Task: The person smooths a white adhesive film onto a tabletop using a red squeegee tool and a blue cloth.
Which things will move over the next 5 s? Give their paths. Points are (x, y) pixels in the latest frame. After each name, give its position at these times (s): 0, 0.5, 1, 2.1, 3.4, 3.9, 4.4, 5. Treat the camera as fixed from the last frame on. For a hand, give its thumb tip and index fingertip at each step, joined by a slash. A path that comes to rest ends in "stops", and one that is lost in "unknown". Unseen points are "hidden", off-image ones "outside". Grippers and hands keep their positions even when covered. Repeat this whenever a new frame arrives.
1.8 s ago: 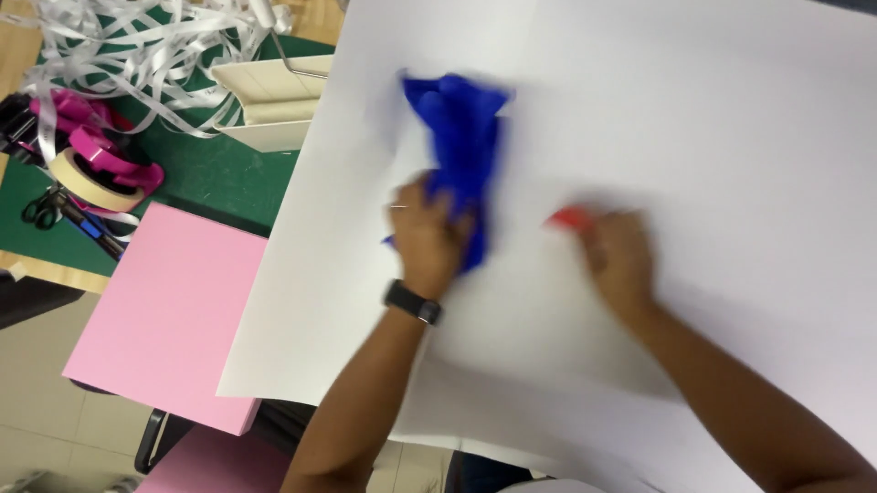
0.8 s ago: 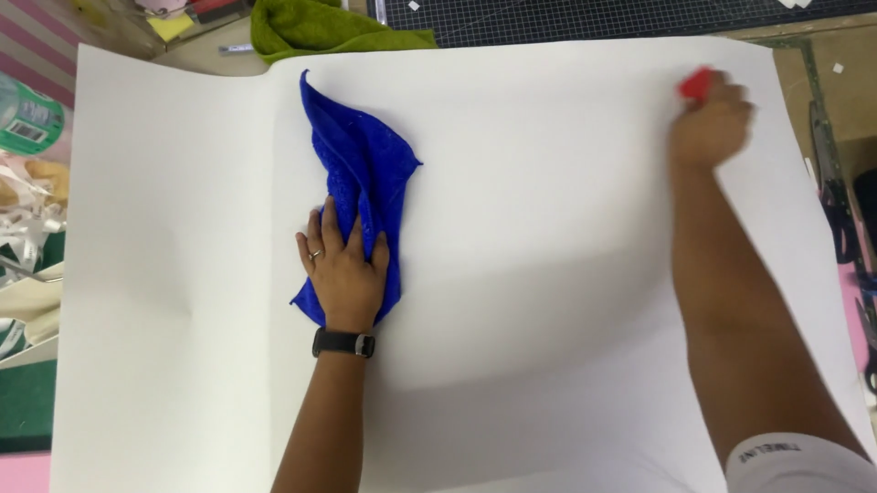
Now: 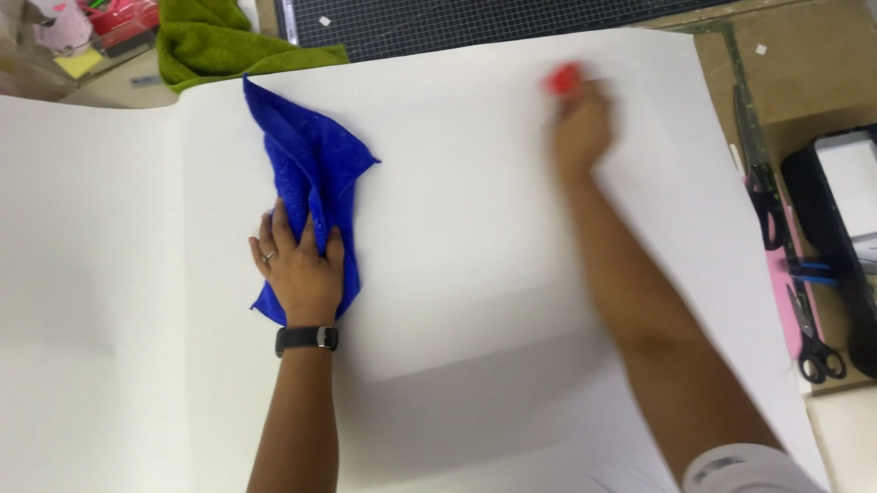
blue cloth: (312, 189) (310, 186) (312, 191) (312, 184) (309, 194) (596, 362) (213, 384) (256, 315)
red squeegee: (563, 79) (610, 63) (589, 73) (559, 101) (481, 246) (626, 250) (533, 179) (500, 229)
left hand: (334, 230)/(314, 204) (333, 232)/(314, 205) (334, 233)/(314, 207) (333, 231)/(314, 207) (340, 232)/(320, 207) (549, 424)/(560, 396) (208, 400)/(205, 407) (315, 340)/(296, 318)
right hand: (570, 97)/(580, 76) (603, 85)/(616, 60) (589, 88)/(601, 59) (563, 116)/(557, 101) (509, 259)/(499, 248) (626, 268)/(627, 257) (552, 206)/(549, 195) (511, 231)/(506, 219)

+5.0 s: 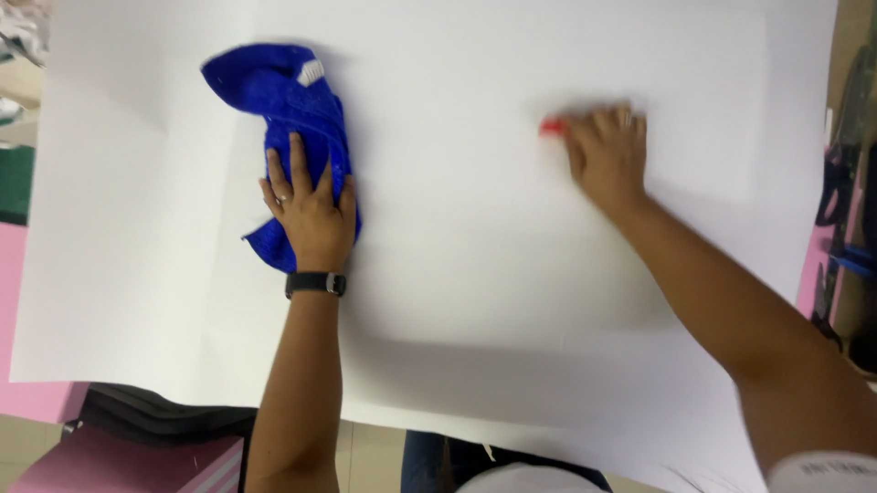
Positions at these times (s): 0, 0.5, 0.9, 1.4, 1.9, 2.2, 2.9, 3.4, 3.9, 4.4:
blue cloth: (299, 134) (300, 134) (297, 138) (296, 135) (425, 162) (496, 174) (467, 119) (461, 126) (461, 132) (460, 123)
red squeegee: (554, 127) (537, 144) (516, 217) (504, 211) (657, 115) (609, 305) (651, 131) (655, 177) (722, 62) (678, 405)
left hand: (346, 180)/(334, 152) (345, 180)/(331, 161) (346, 180)/(332, 159) (345, 178)/(334, 156) (451, 228)/(453, 212) (498, 232)/(508, 187) (473, 191)/(470, 155) (470, 192)/(468, 155) (468, 193)/(460, 164) (463, 186)/(459, 157)
right hand: (564, 132)/(564, 118) (554, 163)/(541, 155) (543, 204)/(528, 206) (525, 218)/(512, 215) (652, 137)/(660, 126) (631, 300)/(620, 284) (657, 155)/(659, 148) (667, 173)/(668, 165) (722, 76)/(732, 71) (697, 409)/(688, 397)

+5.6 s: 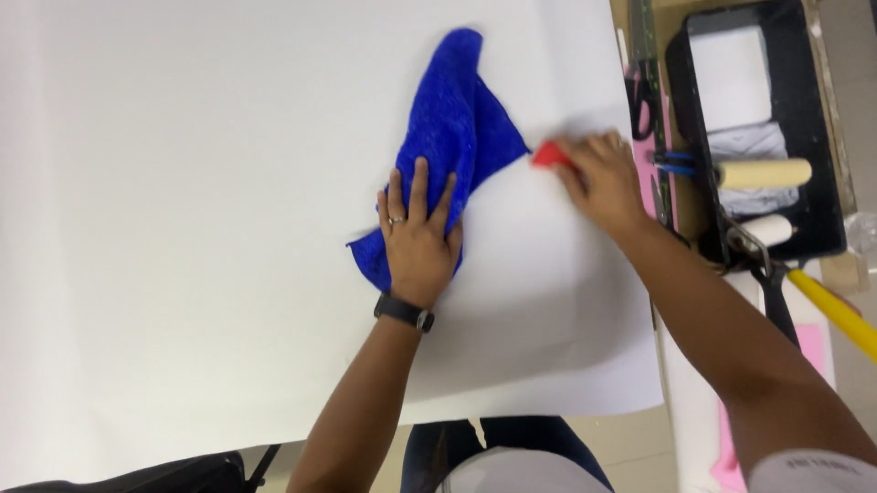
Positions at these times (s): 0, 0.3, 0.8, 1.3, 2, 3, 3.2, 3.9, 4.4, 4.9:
blue cloth: (443, 148) (450, 169) (253, 160) (250, 147) (158, 125) (165, 126) (164, 128) (159, 122) (72, 147) (76, 143)
red squeegee: (551, 155) outside (507, 262) (463, 97) outside outside outside outside outside outside
left hand: (456, 216)/(454, 174) (458, 237)/(459, 191) (299, 209)/(280, 184) (293, 195)/(271, 166) (207, 171)/(187, 145) (204, 171)/(186, 148) (203, 170)/(187, 148) (198, 167)/(184, 152) (115, 177)/(105, 170) (126, 182)/(113, 181)
right hand: (558, 164)/(553, 139) outside (488, 210)/(525, 196) (535, 82)/(524, 53) outside outside outside outside outside outside

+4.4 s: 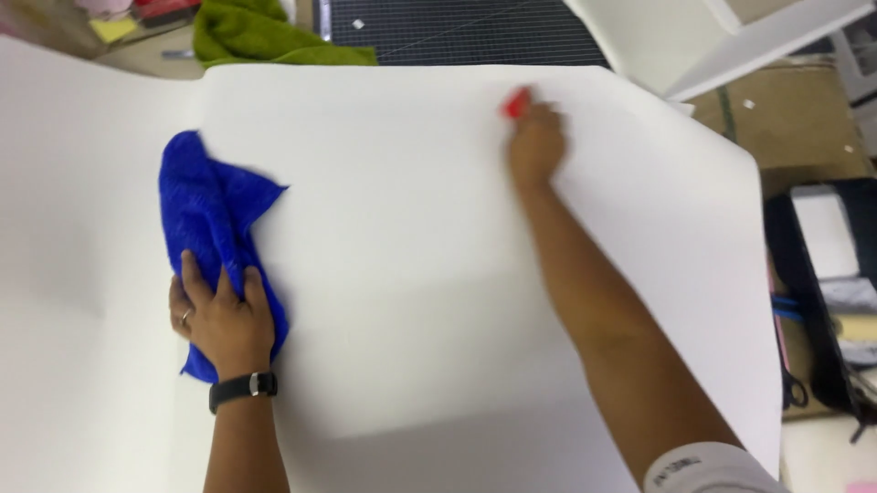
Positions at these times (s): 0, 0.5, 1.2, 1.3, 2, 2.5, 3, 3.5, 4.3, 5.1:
red squeegee: (517, 104) (672, 59) (673, 88) (666, 90) (545, 103) (639, 104) (387, 114) (689, 71) (636, 119) (491, 125)
right hand: (529, 112)/(532, 97) (671, 41)/(704, 43) (669, 97)/(683, 68) (664, 109)/(673, 80) (543, 118)/(560, 90) (631, 116)/(656, 96) (403, 130)/(408, 99) (689, 85)/(705, 53) (648, 124)/(642, 101) (504, 127)/(498, 113)

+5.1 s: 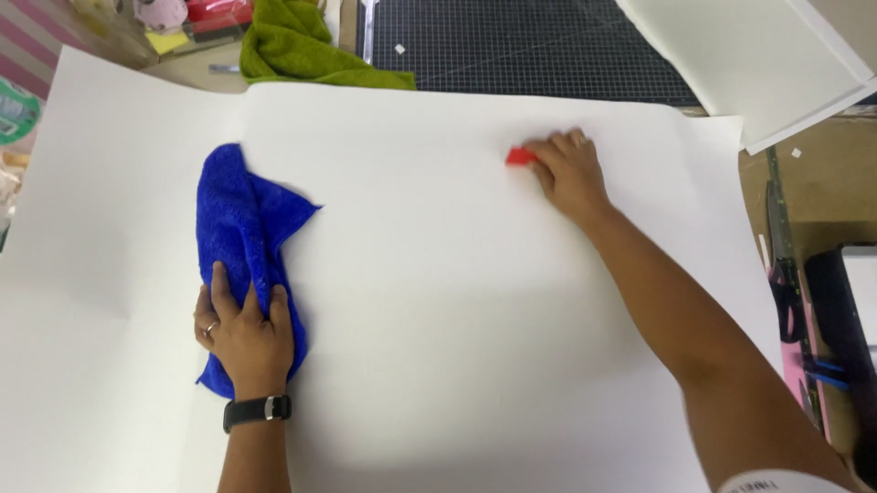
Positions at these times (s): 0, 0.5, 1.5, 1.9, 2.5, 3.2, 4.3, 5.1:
blue cloth: (247, 253) (246, 249) (247, 245) (238, 250) (227, 273) (211, 280) (220, 280) (230, 279)
red squeegee: (521, 156) (504, 148) (434, 152) (375, 136) (331, 143) (270, 141) (568, 143) (593, 144)
left hand: (276, 289)/(262, 273) (279, 288)/(263, 269) (280, 284)/(261, 255) (272, 286)/(254, 256) (254, 315)/(228, 287) (241, 320)/(216, 290) (249, 319)/(231, 291) (253, 316)/(233, 291)
right hand: (534, 158)/(528, 144) (514, 153)/(510, 146) (446, 154)/(441, 148) (390, 141)/(384, 133) (348, 147)/(335, 137) (293, 152)/(278, 142) (556, 153)/(580, 133) (586, 156)/(610, 144)

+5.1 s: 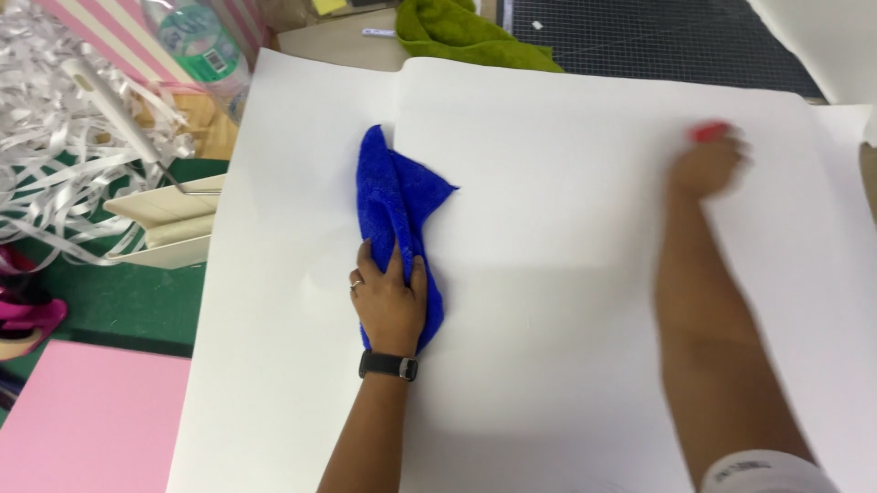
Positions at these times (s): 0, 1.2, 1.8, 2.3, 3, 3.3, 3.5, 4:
red squeegee: (708, 133) (550, 181) (576, 175) (573, 228) (559, 207) (563, 202) (537, 273) (539, 210)
right hand: (698, 144)/(728, 132) (563, 186)/(557, 167) (583, 192)/(580, 181) (592, 230)/(583, 225) (573, 220)/(566, 212) (571, 214)/(562, 205) (555, 266)/(544, 262) (550, 223)/(543, 215)

